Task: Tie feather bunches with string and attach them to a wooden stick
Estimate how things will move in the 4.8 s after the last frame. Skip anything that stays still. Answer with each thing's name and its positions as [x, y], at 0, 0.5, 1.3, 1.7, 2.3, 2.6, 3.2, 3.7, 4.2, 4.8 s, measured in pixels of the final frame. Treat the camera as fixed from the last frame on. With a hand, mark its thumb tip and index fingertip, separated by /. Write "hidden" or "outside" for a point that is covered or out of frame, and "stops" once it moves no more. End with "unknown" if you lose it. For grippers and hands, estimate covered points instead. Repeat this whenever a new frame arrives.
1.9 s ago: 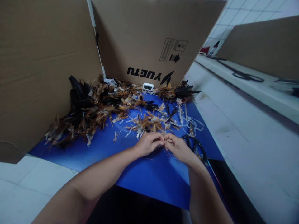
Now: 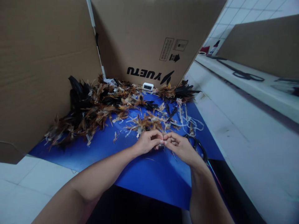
right hand: [163, 141]/[164, 141] [162, 142]/[165, 145] [164, 142]/[165, 143] [164, 142]/[167, 145] [163, 141]/[166, 145] [163, 140]/[165, 144] [168, 135]/[170, 139] [169, 137]/[169, 138] [164, 140]/[163, 141] [164, 138]/[165, 142]

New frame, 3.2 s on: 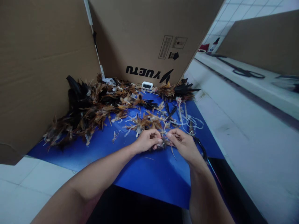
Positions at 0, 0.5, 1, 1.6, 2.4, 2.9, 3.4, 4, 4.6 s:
left hand: [165, 141]/[160, 140] [163, 136]/[158, 135] [163, 138]/[159, 136] [163, 139]/[160, 137] [162, 136]/[158, 136] [162, 135]/[158, 135] [161, 134]/[157, 133] [165, 140]/[159, 138] [165, 144]/[162, 147]
right hand: [167, 134]/[169, 138] [168, 136]/[168, 137] [163, 139]/[162, 140] [163, 138]/[164, 141] [162, 139]/[163, 141] [162, 137]/[164, 137] [161, 137]/[162, 136] [167, 134]/[167, 137] [163, 137]/[163, 142]

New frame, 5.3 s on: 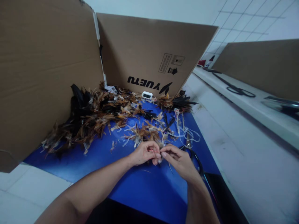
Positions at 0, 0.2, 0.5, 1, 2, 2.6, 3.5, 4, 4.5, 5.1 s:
small brown feather bunch with pink string: [160, 156] [160, 157] [160, 159] [161, 157] [160, 151] [159, 149] [158, 154] [158, 157] stops
left hand: [163, 157]/[159, 153] [163, 157]/[159, 154] [163, 160]/[159, 157] [163, 158]/[159, 155] [161, 154]/[156, 151] [162, 155]/[156, 153] [161, 154]/[154, 149] [157, 150]/[155, 149] stops
right hand: [162, 153]/[161, 152] [162, 155]/[160, 155] [160, 156]/[162, 159] [161, 152]/[163, 157] [163, 149]/[162, 150] [161, 151]/[162, 156] [160, 151]/[157, 146] [159, 150]/[157, 150] stops

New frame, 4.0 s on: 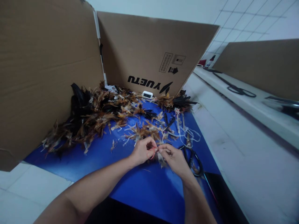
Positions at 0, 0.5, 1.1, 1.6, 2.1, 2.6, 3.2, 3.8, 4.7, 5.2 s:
small brown feather bunch with pink string: [159, 156] [159, 157] [159, 156] [159, 156] [158, 154] [159, 153] [156, 149] [155, 147] [160, 150] [160, 146]
left hand: [158, 150]/[155, 148] [157, 149]/[156, 148] [157, 149]/[156, 147] [157, 147]/[154, 145] [154, 144]/[152, 143] [153, 142]/[149, 141] [154, 141]/[149, 140] [150, 135]/[147, 135] [157, 146]/[159, 147] [155, 144]/[156, 146]
right hand: [160, 150]/[158, 150] [158, 150]/[158, 153] [159, 149]/[159, 151] [160, 149]/[160, 151] [161, 149]/[162, 152] [163, 149]/[163, 151] [157, 150]/[158, 142] [162, 145]/[162, 150] [158, 149]/[157, 150] [159, 150]/[160, 150]

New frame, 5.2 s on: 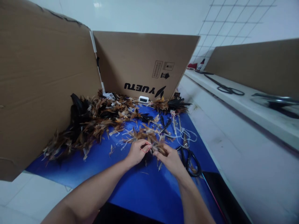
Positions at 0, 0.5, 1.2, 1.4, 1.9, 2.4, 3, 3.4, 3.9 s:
left hand: [151, 146]/[152, 148] [151, 146]/[152, 147] [147, 139]/[146, 141] [147, 139]/[147, 141] [151, 147]/[153, 146] [153, 148]/[153, 146] [152, 146]/[152, 145] [147, 139]/[146, 139] [149, 140]/[147, 140]
right hand: [155, 152]/[156, 152] [152, 153]/[152, 153] [157, 148]/[156, 153] [157, 147]/[157, 147] [154, 149]/[153, 144] [158, 147]/[155, 148] [163, 144]/[161, 145] [167, 142]/[165, 144] [159, 146]/[159, 147]

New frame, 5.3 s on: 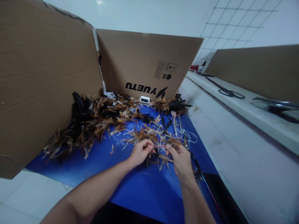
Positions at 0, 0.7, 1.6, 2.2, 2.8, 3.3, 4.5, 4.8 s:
small brown feather bunch with pink string: [159, 148] [159, 148] [159, 149] [159, 149] [160, 149] [159, 150] [147, 138] [147, 138]
black-handled scissors: [195, 166] [195, 166] [195, 166] [195, 166] [195, 166] [195, 166] [181, 159] [183, 159]
left hand: [154, 146]/[154, 147] [151, 145]/[152, 143] [155, 148]/[156, 145] [155, 149]/[156, 148] [155, 148]/[157, 145] [157, 151]/[158, 154] [147, 138]/[148, 140] [148, 138]/[148, 140]
right hand: [167, 144]/[168, 148] [164, 145]/[166, 146] [160, 147]/[161, 147] [160, 147]/[161, 148] [164, 145]/[165, 147] [161, 146]/[163, 149] [183, 156]/[188, 156] [184, 155]/[194, 154]

